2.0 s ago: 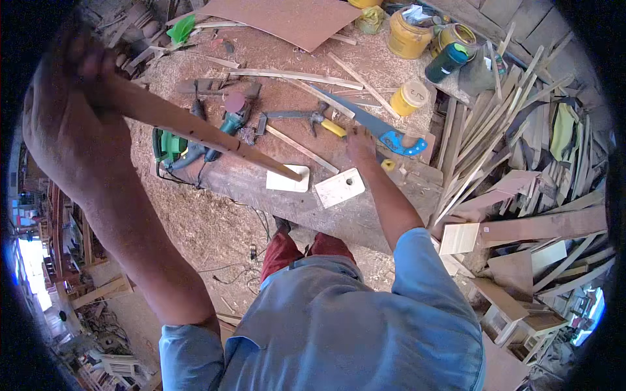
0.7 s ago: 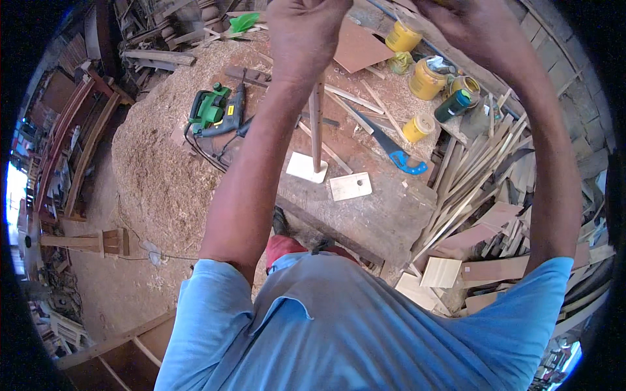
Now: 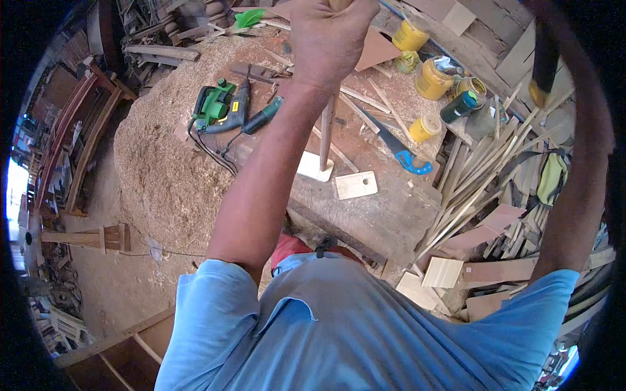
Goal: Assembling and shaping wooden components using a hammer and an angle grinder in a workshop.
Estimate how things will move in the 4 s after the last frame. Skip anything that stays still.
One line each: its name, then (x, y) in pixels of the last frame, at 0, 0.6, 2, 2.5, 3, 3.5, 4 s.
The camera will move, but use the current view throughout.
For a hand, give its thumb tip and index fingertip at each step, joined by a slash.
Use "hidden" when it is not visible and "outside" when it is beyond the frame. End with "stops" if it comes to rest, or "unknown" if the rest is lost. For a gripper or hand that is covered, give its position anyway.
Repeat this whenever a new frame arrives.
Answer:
long wooden rod: (330, 106) (331, 107) (334, 114) (304, 85) (248, 123) (376, 141) (376, 133)
small wooden block with hole: (314, 167) (314, 167) (314, 167) (314, 167) (320, 163) (249, 107) (272, 52)
yellow and black claw hammer: (546, 49) hidden (533, 100) (457, 141) (388, 219) (394, 219) hidden
left hand: outside/(371, 4) outside/(371, 5) (369, 14)/(361, 21) (338, 111)/(332, 119) (328, 171)/(328, 165) (324, 137)/(325, 129) (347, 118)/(350, 110)
right hand: (495, 1)/outside (459, 25)/(440, 10) (451, 45)/(431, 27) (459, 155)/(468, 133) (387, 225)/(396, 220) (382, 212)/(405, 201) (394, 166)/(412, 141)

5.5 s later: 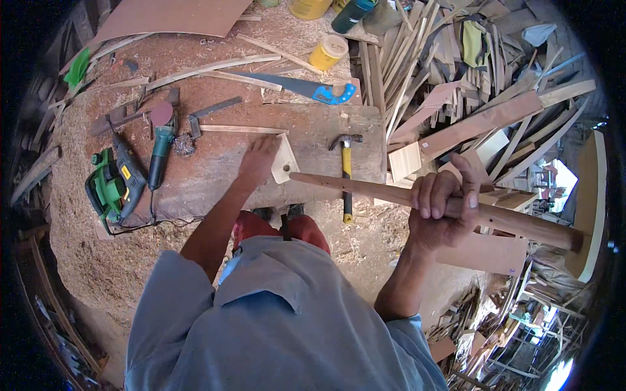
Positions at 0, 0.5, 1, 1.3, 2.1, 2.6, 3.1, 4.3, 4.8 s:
long wooden rod: (403, 196) (370, 175) (352, 163) (419, 130) (422, 184) (412, 199) (399, 213) (366, 222) (372, 226)
small wooden block with hole: (588, 207) (589, 171) (588, 142) (577, 84) (602, 166) (598, 271) hidden hidden hidden
yellow and black claw hammer: (346, 174) (346, 174) (346, 174) (346, 174) (346, 174) (344, 167) (465, 171) hidden hidden
left hand: (274, 158)/(280, 140) (284, 175)/(287, 164) (284, 170)/(284, 162) (284, 91)/(288, 80) (488, 108)/(474, 96) (493, 105)/(467, 121) (494, 115)/(472, 110) (488, 118)/(451, 107) (489, 129)/(460, 127)
right hand: (473, 195)/(457, 150) (439, 169)/(413, 124) (407, 142)/(387, 111) (377, 107)/(363, 91) (331, 170)/(341, 148) (340, 185)/(348, 177) (454, 173)/(454, 157) unknown

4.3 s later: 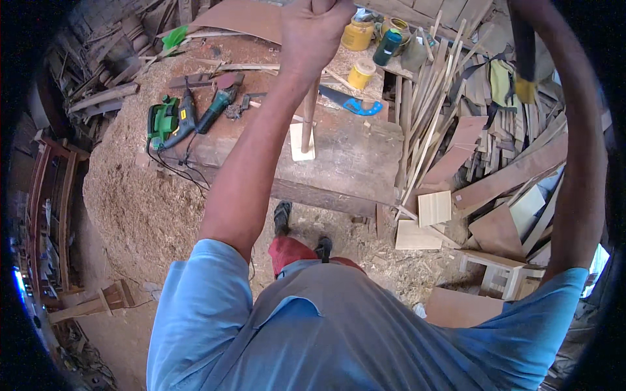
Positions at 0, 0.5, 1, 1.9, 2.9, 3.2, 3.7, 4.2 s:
long wooden rod: (311, 98) (313, 96) (318, 94) (328, 86) (265, 45) (272, 35) (280, 9) outside
small wooden block with hole: hidden hidden hidden hidden (79, 48) (104, 26) outside outside
yellow and black claw hammer: hidden hidden hidden hidden (371, 140) (364, 132) (362, 123) (353, 102)
left hand: outside/(349, 13) (353, 2)/(353, 17) (360, 7)/(357, 20) outside/(342, 13) (170, 35)/(173, 45) (189, 25)/(191, 35) (212, 12)/(214, 16) (213, 12)/(214, 20)

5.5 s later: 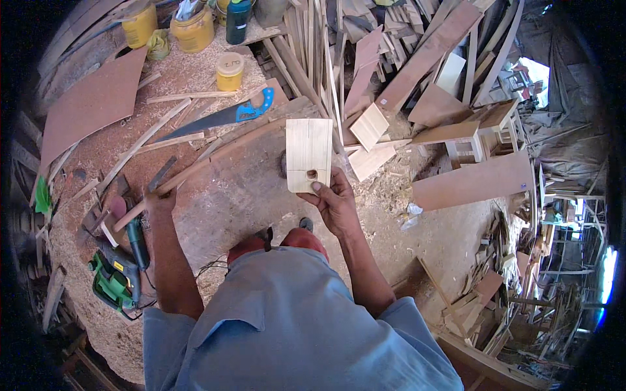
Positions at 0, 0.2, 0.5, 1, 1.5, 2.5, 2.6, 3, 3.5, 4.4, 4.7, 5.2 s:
long wooden rod: (207, 160) (204, 160) (196, 180) (196, 180) (196, 180) (196, 180) (196, 180) (196, 180) (184, 171) (189, 141) stops
small wooden block with hole: (111, 230) (110, 228) (118, 234) (118, 234) (118, 234) (118, 234) (118, 234) (118, 234) (91, 209) (97, 164) stops
small wooden block with hole: (308, 155) (305, 155) (293, 153) (279, 163) (293, 162) (249, 187) stops
yellow and black claw hammer: (308, 219) (308, 219) (308, 219) (308, 219) (308, 219) (308, 219) (308, 219) (299, 180) (314, 175) (234, 149) (198, 137) (197, 140)
teal angle grinder: (133, 235) (133, 235) (133, 235) (133, 235) (133, 235) (133, 235) (133, 235) (133, 235) (133, 235) (131, 223) (139, 235) (173, 244)
black grinder power cord: hidden hidden hidden hidden hidden hidden hidden hidden hidden hidden (182, 283) (223, 265)
left hand: (145, 184)/(153, 183) (149, 183)/(156, 183) (153, 186)/(160, 183) (155, 201)/(165, 205) (171, 220)/(179, 220) (190, 279)/(196, 278) (181, 278)/(186, 276) (135, 252)/(137, 249) (101, 225)/(102, 223) (147, 232)/(132, 235) (137, 230)/(139, 235) (172, 240)/(177, 244)
right hand: (318, 186)/(320, 172) (314, 186)/(316, 172) (305, 182)/(307, 168) (295, 181)/(294, 169) (310, 174)/(308, 165) (275, 195)/(270, 178) (281, 193)/(278, 174) (323, 184)/(327, 172) (318, 186)/(326, 177) (234, 169)/(241, 167) (195, 166)/(201, 155) (269, 229)/(265, 227)

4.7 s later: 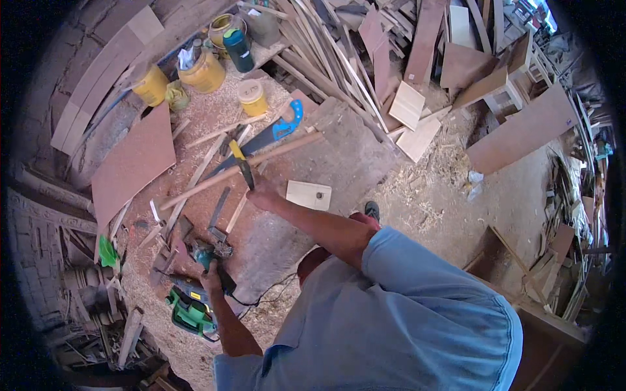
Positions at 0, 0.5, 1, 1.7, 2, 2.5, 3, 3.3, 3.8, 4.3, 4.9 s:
teal angle grinder: (210, 264) (244, 265) (316, 230) (417, 179) (416, 169) (398, 175) (392, 174) (390, 149) (366, 139) (332, 163) (331, 161)
black grinder power cord: (259, 299) (296, 275) (282, 279) (337, 257) (322, 266) (352, 238) (376, 213) (375, 215) (363, 308) (347, 322) (353, 274)
left hand: (208, 260)/(210, 265) (242, 262)/(248, 265) (321, 234)/(324, 239) (415, 171)/(412, 178) (411, 160)/(413, 175) (388, 165)/(397, 182) (376, 218)/(370, 227) (345, 250)/(340, 253) (340, 362)/(341, 364) outside/(301, 389) (340, 290)/(330, 288)
right hand: (249, 191)/(252, 179) (333, 232)/(329, 230) (350, 231)/(343, 232) (414, 175)/(408, 177) (411, 169)/(408, 170) (397, 171)/(392, 178) (397, 155)/(391, 165) (388, 134)/(384, 141) (355, 130)/(356, 139) (326, 161)/(327, 164) (341, 171)/(337, 152)

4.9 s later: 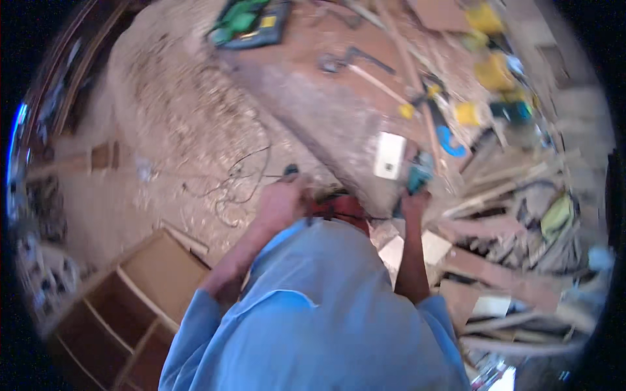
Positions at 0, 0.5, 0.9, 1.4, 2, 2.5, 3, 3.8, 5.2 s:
black grinder power cord: (328, 210) (294, 171) (240, 228) (260, 218) (246, 190) (212, 204) (219, 238) (251, 187) (260, 188)
left hand: (306, 197)/(307, 184) (264, 176)/(263, 173) (174, 224)/(177, 224) (255, 229)/(247, 217) (179, 245)/(182, 248) (134, 243)/(135, 240) (157, 220)/(159, 218) (216, 189)/(219, 190) (231, 185)/(231, 186)
right hand: (403, 189)/(419, 186) (357, 179)/(349, 171) (490, 170)/(484, 164) (268, 238)/(253, 199) (446, 126)/(433, 123) (421, 169)/(416, 170) (390, 260)/(391, 262) (300, 225)/(300, 220) (300, 235)/(308, 240)

